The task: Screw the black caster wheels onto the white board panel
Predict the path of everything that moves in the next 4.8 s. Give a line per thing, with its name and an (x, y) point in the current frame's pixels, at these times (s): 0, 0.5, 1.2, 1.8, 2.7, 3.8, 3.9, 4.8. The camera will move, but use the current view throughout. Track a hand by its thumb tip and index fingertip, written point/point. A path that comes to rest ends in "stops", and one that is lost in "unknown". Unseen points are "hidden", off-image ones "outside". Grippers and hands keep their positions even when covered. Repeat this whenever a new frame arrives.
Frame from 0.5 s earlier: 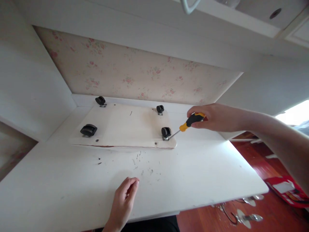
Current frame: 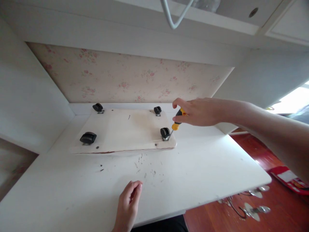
left hand: (141, 186)/(144, 184) (141, 187)/(144, 185) (142, 187)/(144, 186) (142, 187)/(145, 185) (143, 188)/(145, 188) (174, 155)/(175, 148) (172, 153)/(172, 149) (164, 158)/(161, 150)
right hand: (173, 119)/(174, 110) (174, 121)/(177, 114) (177, 125)/(174, 116) (174, 123)/(176, 117) (181, 129)/(174, 120) (185, 129)/(180, 125) (185, 127)/(180, 123) (184, 126)/(177, 119)

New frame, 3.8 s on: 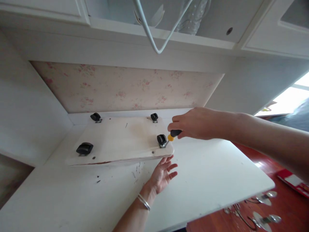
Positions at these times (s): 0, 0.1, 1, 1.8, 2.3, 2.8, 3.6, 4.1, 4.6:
left hand: (171, 162)/(171, 155) (168, 161)/(169, 156) (161, 166)/(158, 158) stops
right hand: (178, 136)/(173, 133) (178, 134)/(173, 130) (177, 133)/(171, 126) (180, 139)/(172, 135) (178, 130)/(175, 137) (175, 136)/(181, 131) (176, 135)/(174, 138) (177, 134)/(180, 139) (169, 140)/(170, 134)

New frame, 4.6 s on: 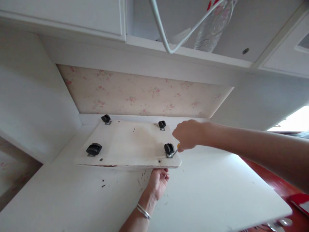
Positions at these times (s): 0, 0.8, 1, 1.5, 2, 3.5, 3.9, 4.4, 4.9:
yellow and black screwdriver: (180, 148) (184, 152) (183, 155) (182, 146) (176, 144) (183, 141) (192, 151) (181, 141) (187, 146)
right hand: (182, 150)/(183, 144) (187, 155)/(188, 150) (194, 154)/(181, 150) (175, 150)/(173, 147) (179, 133)/(183, 135) (182, 126)/(186, 133) (195, 165)/(188, 160) (176, 129)/(180, 133) (196, 142)/(191, 140)

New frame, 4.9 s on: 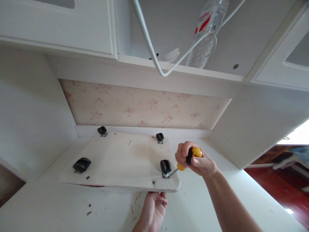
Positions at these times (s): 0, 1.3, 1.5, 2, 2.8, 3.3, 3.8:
yellow and black screwdriver: (182, 166) (179, 163) (176, 163) (182, 169) (175, 171) (203, 191) (214, 225)
left hand: (163, 197)/(157, 192) (162, 198)/(157, 193) (162, 199)/(156, 194) (162, 201)/(157, 196) (162, 204)/(158, 198) (162, 204)/(158, 199) outside/(145, 214)
right hand: (192, 161)/(187, 158) (185, 161)/(184, 158) (179, 155)/(184, 158) (187, 148)/(188, 160) (175, 147)/(178, 157) (224, 168)/(225, 188) (228, 210)/(248, 222)

